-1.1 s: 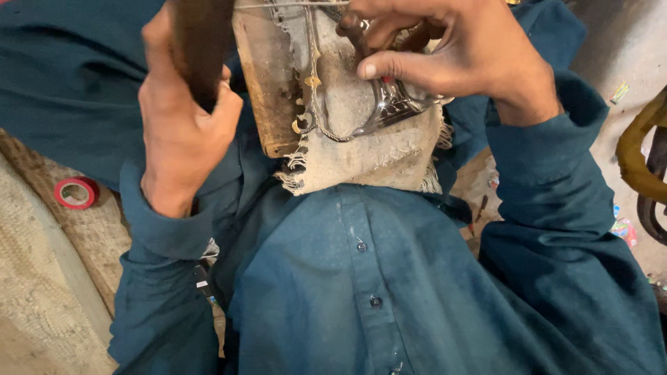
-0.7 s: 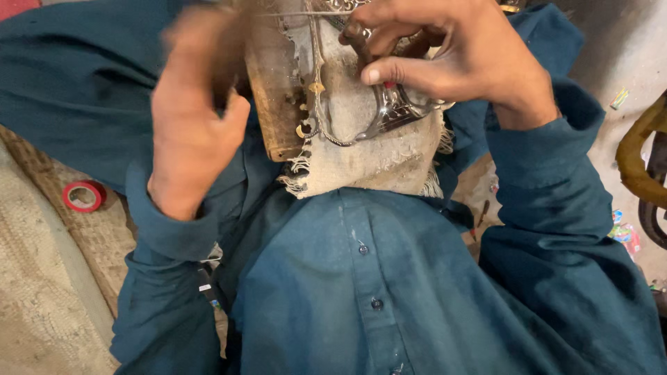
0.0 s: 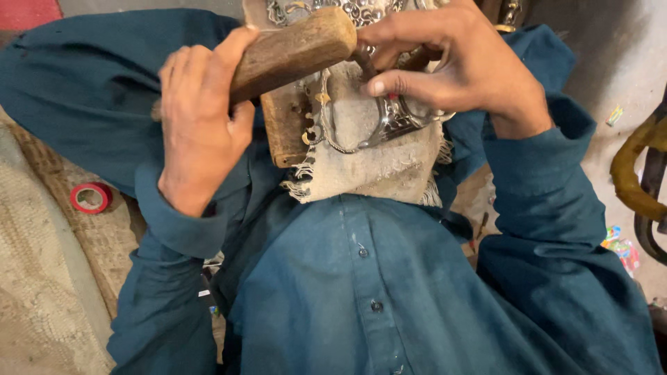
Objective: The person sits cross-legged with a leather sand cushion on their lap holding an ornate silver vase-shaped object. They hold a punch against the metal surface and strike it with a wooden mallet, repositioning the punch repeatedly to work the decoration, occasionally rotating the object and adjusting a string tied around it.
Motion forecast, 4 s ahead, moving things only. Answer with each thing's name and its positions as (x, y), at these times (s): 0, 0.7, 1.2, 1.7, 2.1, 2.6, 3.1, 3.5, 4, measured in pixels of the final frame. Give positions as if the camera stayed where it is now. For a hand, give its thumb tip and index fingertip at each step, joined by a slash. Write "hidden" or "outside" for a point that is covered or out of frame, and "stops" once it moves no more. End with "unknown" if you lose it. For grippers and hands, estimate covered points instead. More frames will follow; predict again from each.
wooden mallet: (273, 60) (238, 50) (277, 63) (278, 42) (290, 18) outside (298, 3) (300, 16) outside
dark metal punch: (368, 66) (373, 64) (373, 66) (408, 69) (403, 71) (407, 73) (406, 78) stops
left hand: (242, 93)/(231, 27) (246, 98)/(227, 43) (241, 104)/(241, 31) (258, 99)/(258, 28) (250, 66)/(263, 1) (254, 31)/outside (240, 38)/outside (245, 49)/outside (253, 39)/outside
right hand: (374, 88)/(357, 39) (374, 87)/(368, 40) (378, 89)/(376, 46) (398, 82)/(414, 47) (392, 88)/(409, 45) (394, 89)/(416, 52) (396, 91)/(414, 60) (392, 89)/(411, 55) (393, 92)/(412, 54)

